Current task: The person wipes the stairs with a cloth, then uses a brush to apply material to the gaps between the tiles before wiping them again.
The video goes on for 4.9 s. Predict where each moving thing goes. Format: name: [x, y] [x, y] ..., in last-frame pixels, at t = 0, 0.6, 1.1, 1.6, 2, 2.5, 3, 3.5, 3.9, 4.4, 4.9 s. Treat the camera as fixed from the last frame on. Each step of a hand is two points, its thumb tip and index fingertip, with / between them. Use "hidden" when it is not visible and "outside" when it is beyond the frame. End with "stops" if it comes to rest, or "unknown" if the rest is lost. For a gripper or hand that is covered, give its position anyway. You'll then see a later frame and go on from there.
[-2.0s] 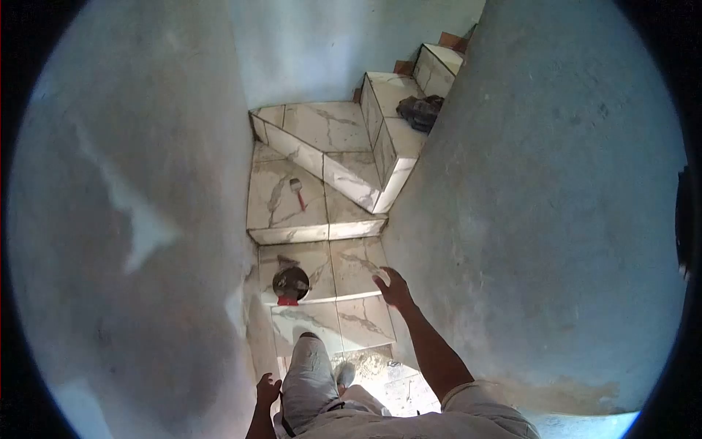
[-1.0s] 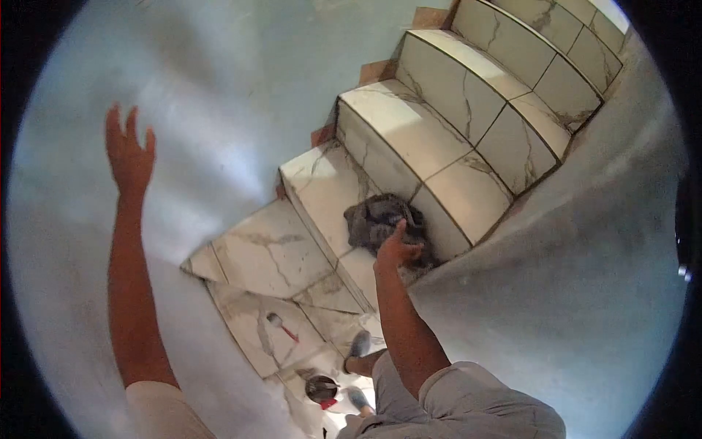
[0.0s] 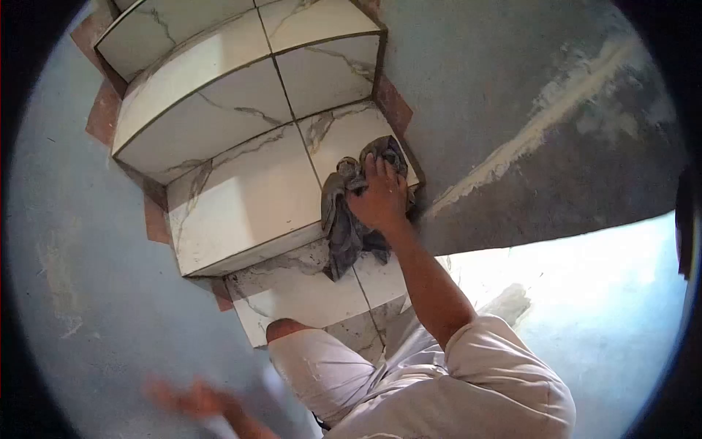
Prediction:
dark gray cloth: [356, 209] [347, 163] [305, 166] [304, 154] [315, 144] [219, 144] [206, 87] [328, 52] [344, 55] [344, 70] [347, 85]
left hand: [195, 373]/[158, 374] [243, 205]/[220, 196] stops
right hand: [357, 187]/[376, 149] [321, 121]/[336, 107] [302, 92]/[339, 96] [323, 80]/[354, 93] [323, 64]/[359, 55] [184, 102]/[183, 89] [130, 116]/[138, 104] [313, 13]/[323, 5] [333, 22]/[345, 5] [352, 24]/[358, 10] [347, 27]/[358, 14]

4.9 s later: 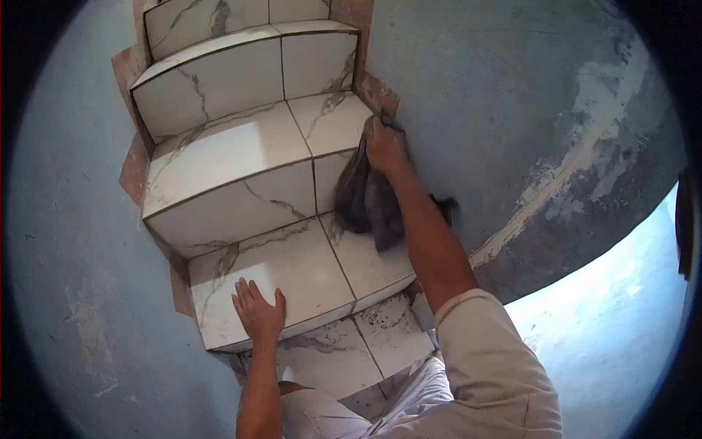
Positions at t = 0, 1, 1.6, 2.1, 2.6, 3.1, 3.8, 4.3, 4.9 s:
dark gray cloth: [378, 192] [234, 289] [228, 301] [283, 375] [277, 384] [267, 367] [259, 370] [272, 369] [266, 366]
left hand: [276, 289]/[249, 280] [239, 400]/[223, 393] [243, 405]/[229, 398] [268, 389]/[260, 385] [291, 385]/[280, 382] [234, 349]/[217, 354] [241, 343]/[224, 346] [247, 343]/[234, 343] [239, 345]/[226, 347]
right hand: [372, 136]/[379, 123] [214, 334]/[200, 319] [208, 310]/[207, 290] [284, 381]/[276, 369] [285, 383]/[276, 368] [364, 363]/[353, 352] [364, 373]/[361, 360] [372, 366]/[370, 353] [386, 364]/[385, 351]

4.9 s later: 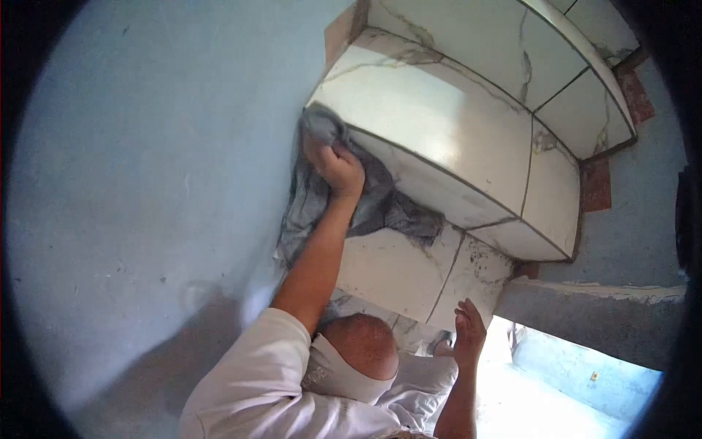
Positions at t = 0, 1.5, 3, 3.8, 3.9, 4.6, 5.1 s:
dark gray cloth: [346, 195] [344, 202] [406, 219] [435, 229] [428, 230] [454, 273] [466, 265]
left hand: [340, 146]/[323, 135] [354, 140]/[339, 129] [467, 234]/[463, 232] [477, 235]/[493, 223] [475, 239]/[487, 228] [501, 316]/[508, 302] [491, 230]/[484, 219]
right hand: [459, 313]/[467, 299] [454, 310]/[461, 298] [472, 320]/[481, 307] [467, 333]/[478, 321] [473, 333]/[484, 320] [481, 310]/[501, 295] [498, 238]/[510, 238]

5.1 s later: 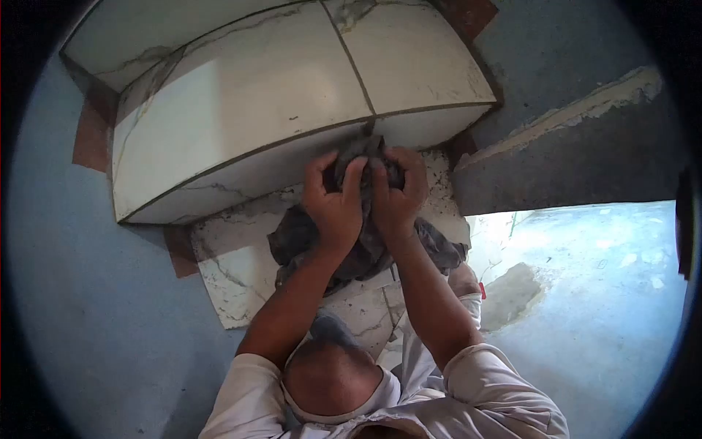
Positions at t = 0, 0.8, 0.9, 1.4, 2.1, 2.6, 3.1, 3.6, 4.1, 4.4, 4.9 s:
dark gray cloth: [360, 219] [359, 215] [359, 208] [364, 212] [364, 204] [365, 219] [366, 226] [362, 228] [364, 234] [377, 246] [359, 249]
left hand: [358, 158]/[340, 152] [354, 164]/[345, 167] [363, 162]/[351, 165] [361, 148]/[349, 158] [362, 134]/[348, 144] [362, 137]/[350, 149] [359, 153]/[351, 167] [349, 157]/[343, 162] [358, 177]/[350, 179] [395, 236]/[381, 209] [371, 220]/[365, 195]
right hand: [376, 157]/[389, 146] [364, 162]/[372, 163] [374, 153]/[383, 153] [377, 148]/[384, 145] [376, 136]/[387, 136] [375, 136]/[387, 137] [371, 150]/[381, 151] [362, 155]/[372, 157] [371, 172]/[380, 172] [426, 194]/[433, 189] [386, 181]/[388, 176]

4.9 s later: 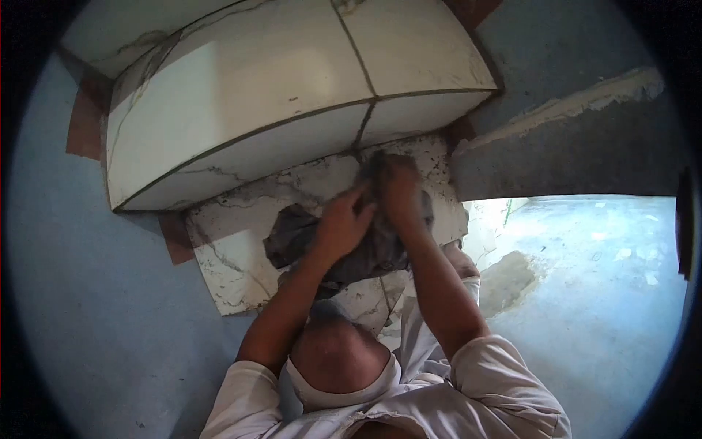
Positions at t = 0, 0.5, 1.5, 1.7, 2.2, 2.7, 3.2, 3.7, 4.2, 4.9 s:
dark gray cloth: [356, 233] [348, 232] [341, 251] [384, 227] [361, 241] [244, 274] [265, 267] [253, 270] [181, 198] [338, 91]
left hand: [369, 203]/[363, 178] [328, 206]/[321, 193] [343, 208]/[334, 195] [357, 221]/[347, 199] [355, 249]/[356, 216] [248, 276]/[229, 264] [262, 285]/[234, 276] [247, 305]/[235, 310] [161, 270]/[145, 266] [131, 150]/[108, 136]
right hand: [385, 164]/[386, 159] [360, 157]/[360, 153] [371, 181]/[371, 178] [422, 157]/[426, 150] [407, 177]/[420, 157] [236, 240]/[234, 220] [250, 229]/[253, 201] [218, 247]/[211, 239] [124, 130]/[127, 112] [408, 4]/[414, 2]

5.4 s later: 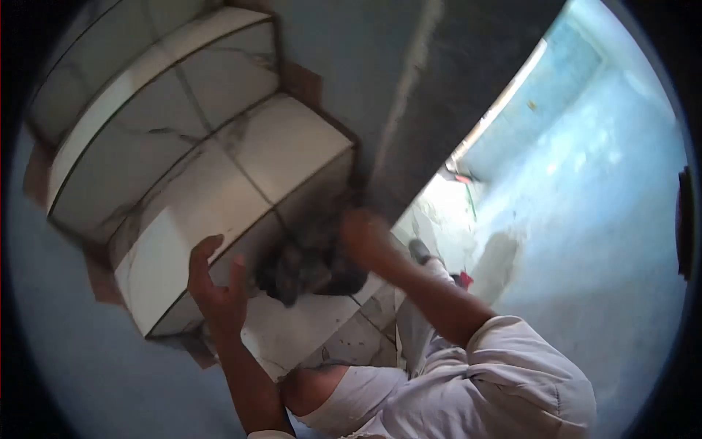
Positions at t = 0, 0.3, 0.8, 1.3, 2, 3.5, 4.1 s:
small pale sponge: hidden hidden hidden [485, 295] [497, 276] [584, 194] hidden
left hand: [232, 252]/[213, 237] [255, 250]/[247, 243] [326, 195]/[303, 169] [414, 270]/[398, 255] [478, 219]/[461, 216] [492, 161]/[483, 160] [551, 199]/[557, 204]
right hand: [343, 229]/[345, 222] [291, 286]/[283, 260] [379, 303]/[365, 301] [481, 290]/[483, 292] [495, 272]/[494, 276] [583, 191]/[586, 192] [486, 285]/[475, 291]

